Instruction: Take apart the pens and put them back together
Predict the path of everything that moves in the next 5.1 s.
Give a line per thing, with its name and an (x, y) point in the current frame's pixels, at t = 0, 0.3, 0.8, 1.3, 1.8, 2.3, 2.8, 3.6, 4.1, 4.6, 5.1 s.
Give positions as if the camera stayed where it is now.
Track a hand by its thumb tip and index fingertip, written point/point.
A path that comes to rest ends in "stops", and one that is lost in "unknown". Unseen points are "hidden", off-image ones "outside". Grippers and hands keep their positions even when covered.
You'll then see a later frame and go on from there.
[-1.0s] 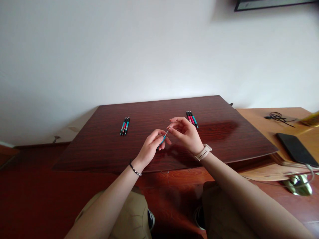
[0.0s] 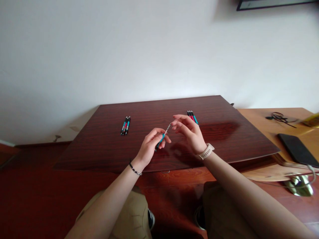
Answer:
teal pen barrel with refill: (162, 139) (159, 137) (160, 138) (166, 140) (168, 139) (168, 141) (165, 143) (171, 128) (172, 127) (172, 128) (170, 137)
black pen grip with silver tip: hidden (187, 128) (186, 124) (185, 122) (177, 129) (174, 132) (173, 131) (183, 121) (185, 121) (184, 121) (177, 126)
small pen spring: (169, 127) (163, 123) (166, 126) (175, 130) hidden hidden hidden hidden hidden hidden hidden
left hand: (164, 135)/(166, 135) (159, 134)/(162, 133) (161, 135)/(164, 135) (167, 137)/(169, 138) (169, 137)/(171, 137) (169, 138)/(170, 134) (169, 137)/(170, 133) (159, 133)/(165, 129) (161, 133)/(164, 128) (162, 132)/(164, 132) (171, 141)/(173, 141)
right hand: (178, 123)/(176, 117) (190, 119)/(190, 113) (184, 123)/(183, 122) (184, 122)/(186, 114) (177, 130)/(178, 120) (173, 134)/(174, 130) (170, 137)/(167, 137) (177, 123)/(174, 124) (180, 122)/(176, 123) (179, 123)/(175, 123) (172, 130)/(168, 132)

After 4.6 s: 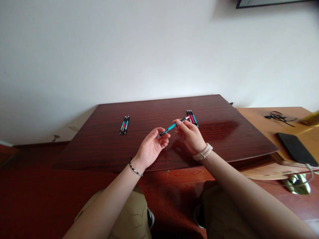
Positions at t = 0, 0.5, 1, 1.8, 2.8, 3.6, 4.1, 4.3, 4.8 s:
teal pen barrel with refill: (170, 127) (168, 137) (168, 136) (170, 139) (168, 138) (165, 134) (164, 127) stops
black pen grip with silver tip: (182, 120) (175, 125) (173, 129) (175, 133) (174, 131) (175, 132) (175, 125) stops
left hand: (160, 132)/(163, 132) (169, 141)/(171, 140) (170, 140)/(171, 143) (172, 141)/(174, 143) (169, 141)/(173, 141) (162, 135)/(163, 135) (153, 128)/(153, 128) stops
right hand: (177, 122)/(174, 122) (170, 130)/(166, 132) (174, 126)/(170, 129) (174, 127)/(174, 128) (178, 130)/(176, 120) (176, 126)/(175, 126) (176, 129)/(177, 125) (176, 126)/(177, 125) (177, 125)/(177, 128)

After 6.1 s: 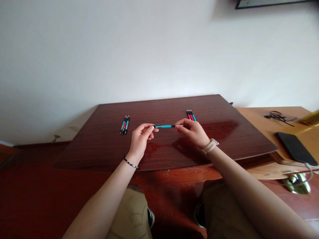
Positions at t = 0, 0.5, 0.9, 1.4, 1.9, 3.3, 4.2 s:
teal pen barrel with refill: (166, 126) (166, 127) (169, 125) (178, 135) (177, 136) (177, 137) (189, 119)
black pen grip with silver tip: (174, 126) (174, 127) (178, 122) (179, 124) (177, 125) (176, 126) (188, 112)
left hand: (154, 127)/(154, 127) (154, 128)/(154, 127) (159, 131)/(158, 129) (178, 153)/(182, 147) (178, 151)/(182, 148) (179, 153)/(183, 145) (193, 132)/(194, 123)
right hand: (175, 127)/(176, 127) (176, 126)/(180, 132) (180, 120)/(178, 123) (180, 121)/(175, 123) (178, 122)/(173, 125) (178, 122)/(171, 124) (206, 113)/(203, 111)

